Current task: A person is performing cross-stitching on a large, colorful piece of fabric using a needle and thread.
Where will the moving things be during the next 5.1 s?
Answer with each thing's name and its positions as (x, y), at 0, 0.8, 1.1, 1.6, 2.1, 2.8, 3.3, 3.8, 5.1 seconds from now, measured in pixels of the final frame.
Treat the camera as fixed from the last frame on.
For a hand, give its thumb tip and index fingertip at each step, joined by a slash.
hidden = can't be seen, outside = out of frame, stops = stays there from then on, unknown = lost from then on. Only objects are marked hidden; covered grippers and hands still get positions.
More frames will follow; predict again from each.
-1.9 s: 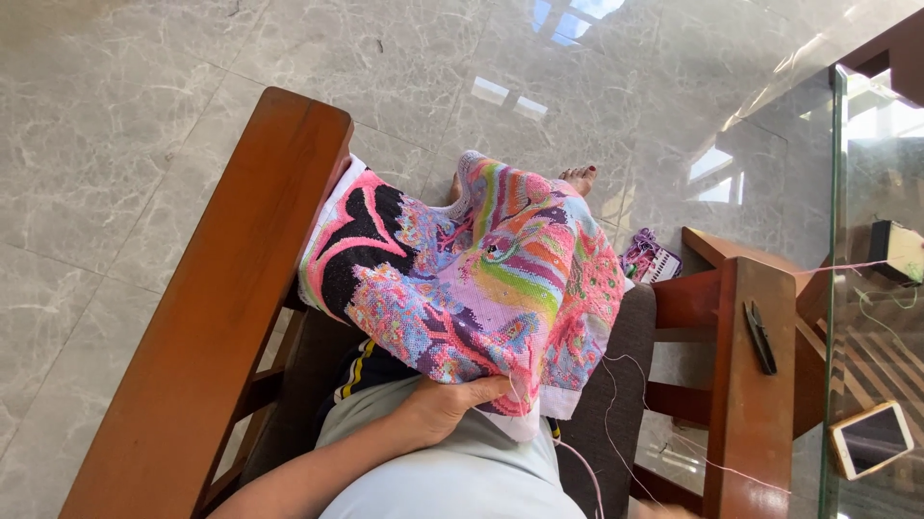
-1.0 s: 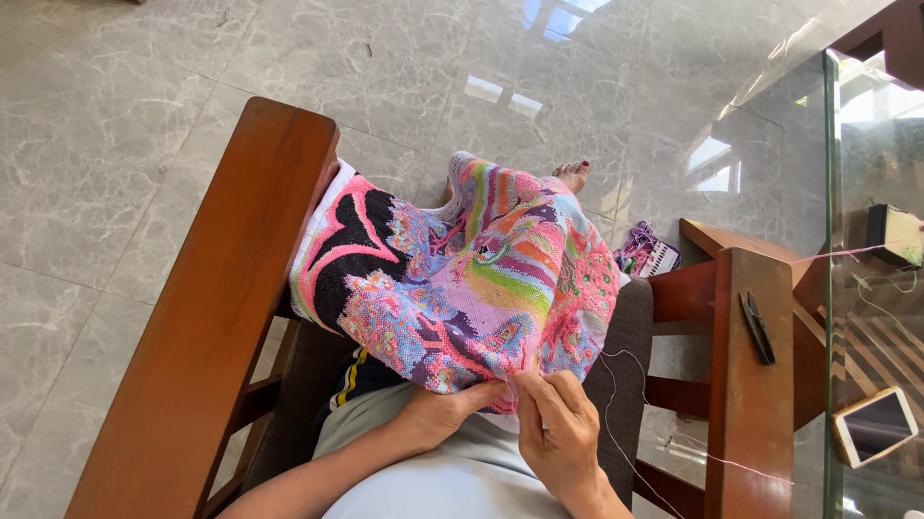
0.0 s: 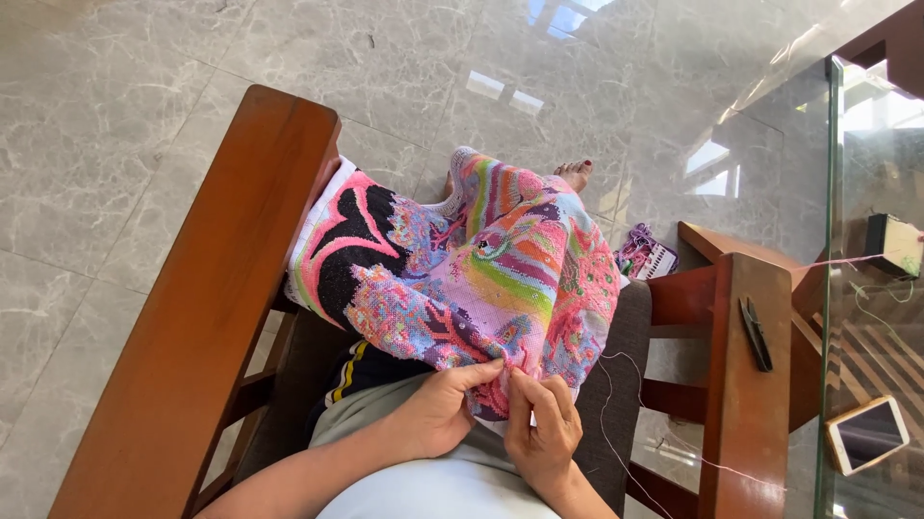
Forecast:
needle with pink thread: (510, 369) (514, 374) (499, 366) (612, 298) (515, 370) (511, 368) (504, 365) (509, 369) (593, 502)
left hand: (502, 360)/(510, 357) (512, 381)/(513, 363) (513, 379)/(512, 370) (504, 386)/(495, 357) (503, 380)/(507, 359) (501, 372)/(499, 352) (491, 364)/(496, 343) (503, 369)/(502, 345) (509, 377)/(502, 356)
right hand: (516, 381)/(517, 375) (521, 377)/(521, 384) (510, 372)/(511, 355) (707, 274)/(694, 273) (532, 380)/(522, 368) (529, 381)/(516, 367) (518, 371)/(514, 366) (518, 373)/(519, 369) (620, 488)/(615, 501)

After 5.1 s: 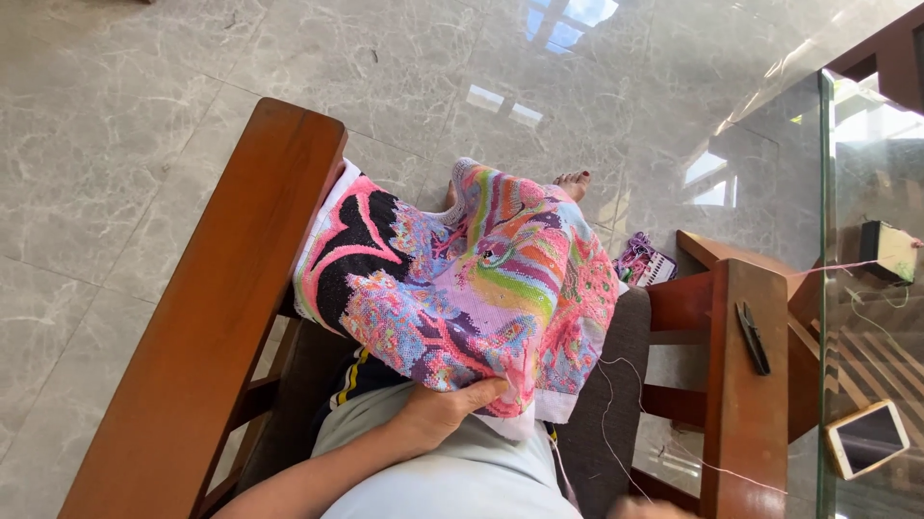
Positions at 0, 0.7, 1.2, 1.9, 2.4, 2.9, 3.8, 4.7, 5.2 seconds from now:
needle with pink thread: (592, 510) (514, 377) (514, 373) (511, 367) (508, 370) (516, 373) (494, 378) (514, 383) (510, 377)
left hand: (507, 383)/(500, 363) (508, 387)/(507, 365) (504, 388)/(505, 378) (496, 370)/(502, 353) (499, 373)/(504, 355) (513, 390)/(511, 371) (511, 392)/(501, 382) (507, 386)/(511, 369) (505, 382)/(509, 365)
right hand: (619, 496)/(614, 509) (525, 390)/(519, 377) (521, 387)/(517, 372) (520, 372)/(517, 371) (516, 373)/(517, 376) (530, 382)/(522, 370) (516, 390)/(498, 377) (533, 394)/(524, 382) (523, 387)/(516, 374)

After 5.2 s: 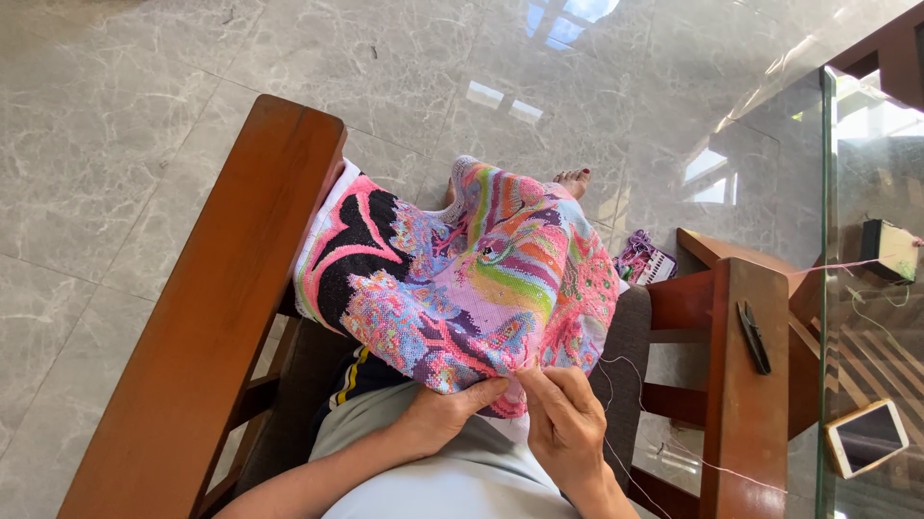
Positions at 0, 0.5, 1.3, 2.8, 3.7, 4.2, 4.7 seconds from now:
needle with pink thread: (515, 373) (516, 372) (511, 372) (609, 509) (525, 376) (521, 373) (513, 372)
right hand: (528, 384)/(521, 370) (528, 378)/(521, 371) (518, 374)/(520, 376) (626, 478)/(625, 497) (533, 389)/(527, 371) (533, 388)/(525, 370) (525, 381)/(520, 371)

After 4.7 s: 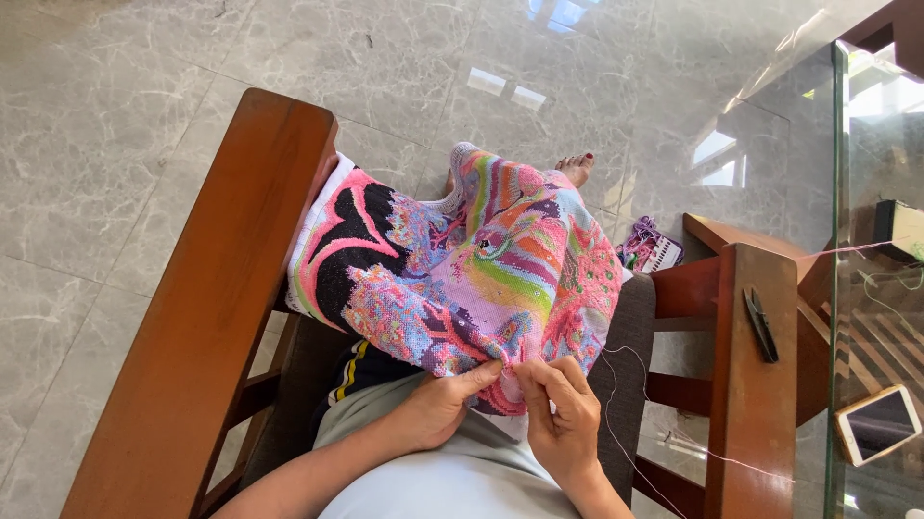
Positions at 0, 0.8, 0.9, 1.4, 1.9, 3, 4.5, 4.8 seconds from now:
needle with pink thread: (513, 366) (515, 370) (516, 372) (504, 358) (656, 295) (518, 371) (511, 364) (523, 369)
left hand: (500, 360)/(515, 342) (505, 369)/(508, 355) (512, 373)/(517, 362) (517, 381)/(516, 366) (513, 383)/(512, 353) (512, 377)/(517, 355) (504, 367)/(518, 356) (509, 373)/(513, 360)
right hand: (524, 375)/(519, 366) (525, 375)/(525, 376) (526, 376)/(526, 366) (521, 363)/(514, 360) (767, 293)/(756, 291) (531, 383)/(524, 369) (519, 374)/(517, 367) (531, 374)/(528, 379)

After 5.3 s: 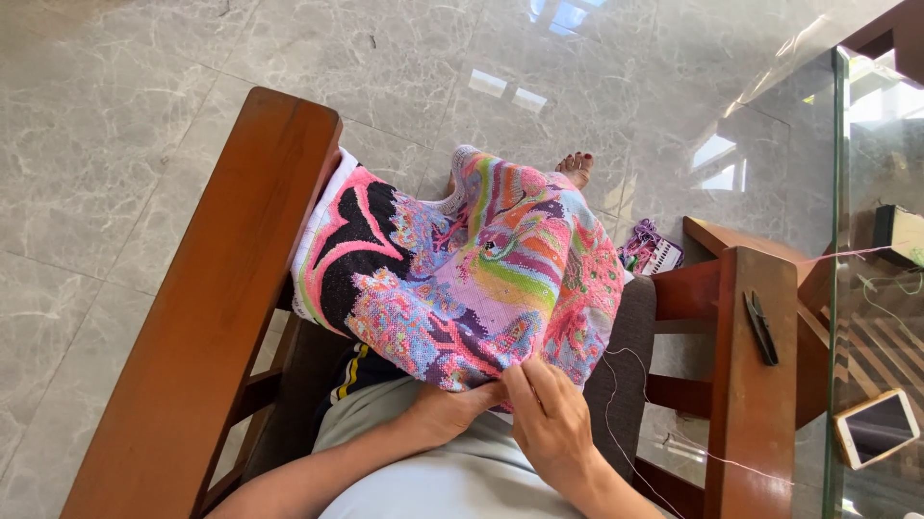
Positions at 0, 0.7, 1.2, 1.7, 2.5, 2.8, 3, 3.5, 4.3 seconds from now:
needle with pink thread: (507, 369) (583, 490) (523, 376) (518, 370) (510, 365) (507, 365) (506, 365) (516, 366) (610, 266)
left hand: (517, 384)/(503, 381) (513, 384)/(508, 359) (512, 386)/(516, 367) (509, 384)/(509, 367) (497, 357)/(510, 342) (498, 356)/(512, 350) (500, 359)/(514, 348) (511, 376)/(509, 364) (509, 384)/(506, 366)
right hand: (523, 389)/(510, 375) (592, 488)/(595, 502) (534, 388)/(529, 373) (530, 386)/(522, 369) (520, 374)/(517, 366) (518, 374)/(517, 369) (516, 371)/(516, 369) (523, 369)/(524, 366) (696, 259)/(684, 262)

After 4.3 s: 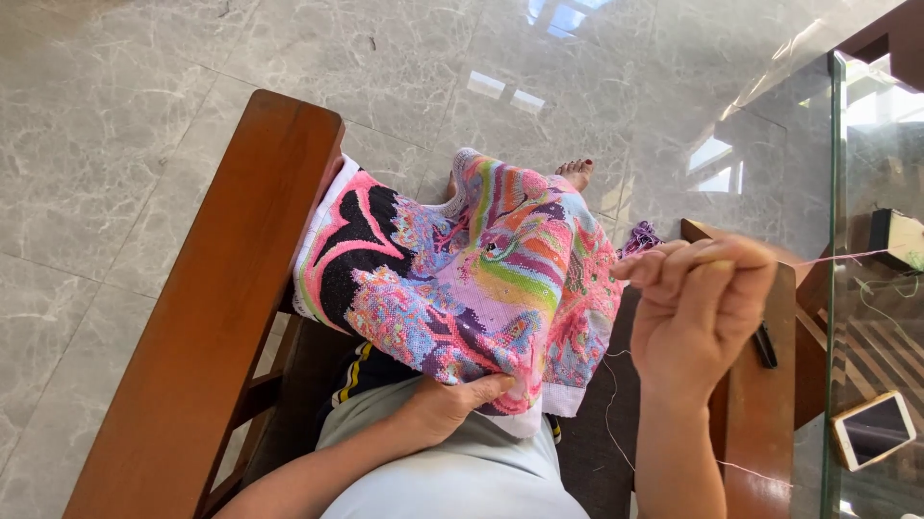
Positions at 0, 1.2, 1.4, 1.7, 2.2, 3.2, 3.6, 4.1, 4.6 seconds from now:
needle with pink thread: (615, 270) (517, 366) (515, 363) (514, 364) (530, 366) (534, 371) (536, 373) (524, 370) (515, 371)
left hand: (512, 386)/(508, 367) (513, 373)/(512, 362) (501, 365)/(505, 344) (500, 360)/(510, 344) (512, 373)/(508, 356) (508, 377)/(496, 353) (510, 379)/(507, 354) (512, 380)/(512, 368) (516, 382)/(518, 382)
right hand: (702, 263)/(690, 266) (530, 377)/(522, 365) (527, 374)/(524, 365) (526, 372)/(520, 365) (535, 368)/(534, 375) (571, 443)/(565, 468) (547, 388)/(542, 378) (532, 383)/(528, 369) (523, 380)/(527, 371)

